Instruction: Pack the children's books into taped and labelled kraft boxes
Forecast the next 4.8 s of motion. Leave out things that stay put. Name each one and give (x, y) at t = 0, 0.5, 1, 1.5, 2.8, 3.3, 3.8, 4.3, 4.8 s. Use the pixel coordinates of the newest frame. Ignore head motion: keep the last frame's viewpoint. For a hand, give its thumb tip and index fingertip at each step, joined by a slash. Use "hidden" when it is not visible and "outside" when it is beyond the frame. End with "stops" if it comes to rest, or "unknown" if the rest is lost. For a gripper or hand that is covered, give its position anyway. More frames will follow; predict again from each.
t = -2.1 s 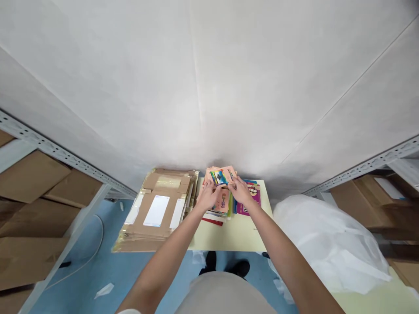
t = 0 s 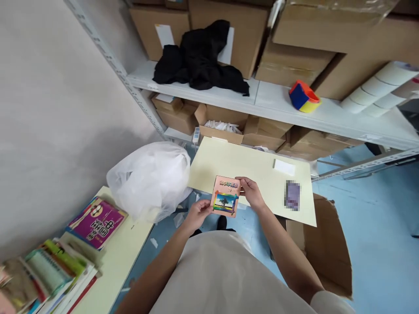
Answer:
small pink children's book with tree cover: (225, 196) (245, 182) (252, 175) (255, 171) (260, 174) (252, 171) (236, 172) (214, 156) (209, 149)
left hand: (215, 207)/(215, 206) (236, 184)/(234, 183) (243, 173)/(243, 174) (246, 166)/(254, 173) (257, 177)/(255, 183) (248, 168)/(245, 168) (231, 167)/(229, 168) (209, 159)/(210, 156) (204, 151)/(206, 150)
right hand: (240, 178)/(235, 180) (265, 168)/(260, 168) (266, 166)/(266, 160) (272, 161)/(268, 160) (271, 165)/(267, 158) (267, 163)/(264, 163) (246, 175)/(245, 169) (219, 158)/(220, 155) (212, 152)/(213, 148)

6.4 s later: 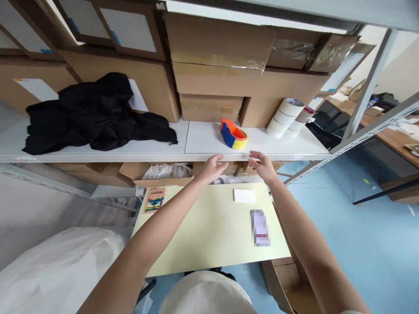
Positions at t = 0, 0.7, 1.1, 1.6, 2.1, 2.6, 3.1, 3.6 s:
orange and blue tape dispenser: (234, 134) (240, 143) (236, 216) (234, 222) stops
left hand: (228, 163)/(224, 157) (240, 155)/(233, 144) (235, 230)/(229, 217) (237, 239)/(230, 226) (231, 245)/(225, 233) (191, 297)/(185, 287) outside outside
right hand: (247, 158)/(249, 153) (250, 154)/(254, 145) (243, 229)/(246, 218) (242, 235)/(243, 223) (242, 236)/(248, 223) (228, 237)/(225, 230) (160, 270)/(154, 262) (54, 299)/(58, 300)

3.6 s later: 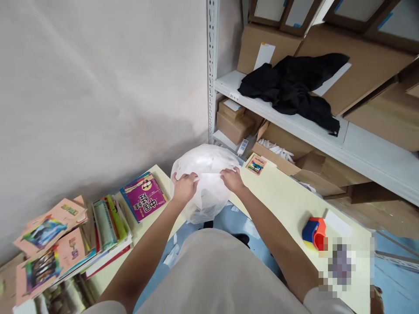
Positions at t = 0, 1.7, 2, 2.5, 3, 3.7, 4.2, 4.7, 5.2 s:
small pink children's book with tree cover: (257, 164) (257, 164) (257, 164) (257, 164) (257, 164) (257, 164) (256, 164) (258, 169) (281, 213)
white foam wrapping sheet: (208, 181) (301, 217) (295, 210) (284, 203) (272, 202) (271, 199) (275, 192) stops
left hand: (197, 179)/(197, 177) (251, 173)/(254, 167) (255, 178)/(257, 170) (249, 179)/(249, 170) (252, 203)/(252, 191) (251, 202)/(249, 185) (252, 170)/(252, 167) (253, 169)/(253, 168) (271, 214)/(274, 212)
right hand: (223, 175)/(220, 176) (327, 241)/(335, 243) (312, 235)/(310, 228) (303, 224)/(304, 216) (275, 226)/(285, 218) (283, 224)/(288, 218) (260, 176)/(262, 174) (264, 172)/(263, 173) (288, 224)/(287, 223)

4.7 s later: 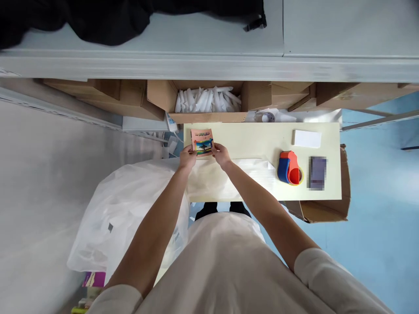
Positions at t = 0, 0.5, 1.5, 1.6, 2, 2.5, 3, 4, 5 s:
small pink children's book with tree cover: (202, 143) (251, 175) (257, 180) (257, 180) (267, 181) (254, 181) (254, 179) (270, 181) (254, 180)
white foam wrapping sheet: (229, 178) (229, 178) (233, 182) (233, 182) (246, 182) (240, 182) (239, 180) (256, 181) (248, 180)
left hand: (195, 152)/(196, 148) (241, 187)/(243, 180) (253, 194)/(256, 186) (253, 194)/(256, 186) (265, 191)/(264, 185) (248, 186)/(246, 182) (243, 185)/(241, 173) (262, 186)/(264, 180) (244, 188)/(244, 179)
right hand: (209, 148)/(209, 147) (261, 185)/(259, 182) (263, 186)/(265, 181) (264, 186)/(265, 182) (274, 190)/(273, 186) (254, 194)/(250, 186) (246, 198)/(243, 187) (271, 188)/(271, 182) (256, 186)/(256, 179)

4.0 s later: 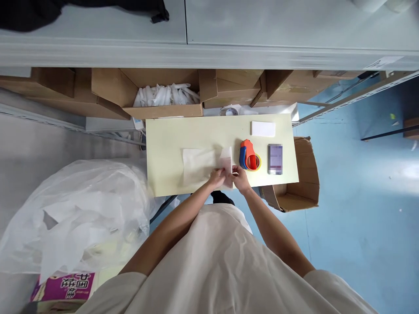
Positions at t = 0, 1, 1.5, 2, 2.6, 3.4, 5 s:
small pink children's book with tree cover: (227, 168) (213, 169) (192, 167) (178, 159) (158, 136) stops
white foam wrapping sheet: (208, 167) (204, 167) (192, 166) (176, 158) (157, 135) stops
left hand: (224, 176)/(228, 170) (208, 179)/(209, 171) (184, 171)/(187, 170) unknown
right hand: (229, 176)/(230, 170) (218, 176)/(220, 169) (199, 176)/(203, 168) (187, 170)/(189, 162) (167, 152)/(168, 141) (178, 202)/(176, 195) outside

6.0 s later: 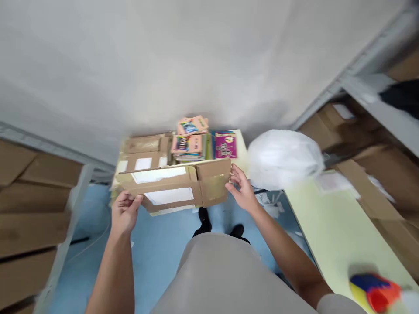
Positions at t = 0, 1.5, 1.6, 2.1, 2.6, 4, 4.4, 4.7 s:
kraft box with white labels: (175, 186) outside outside outside outside outside outside outside
left hand: (143, 196)/(133, 198) (369, 214)/(359, 201) (367, 212)/(357, 202) (360, 217)/(365, 210) (363, 226)/(376, 216) (363, 223)/(373, 214) (361, 227)/(371, 214) (356, 227)/(366, 214)

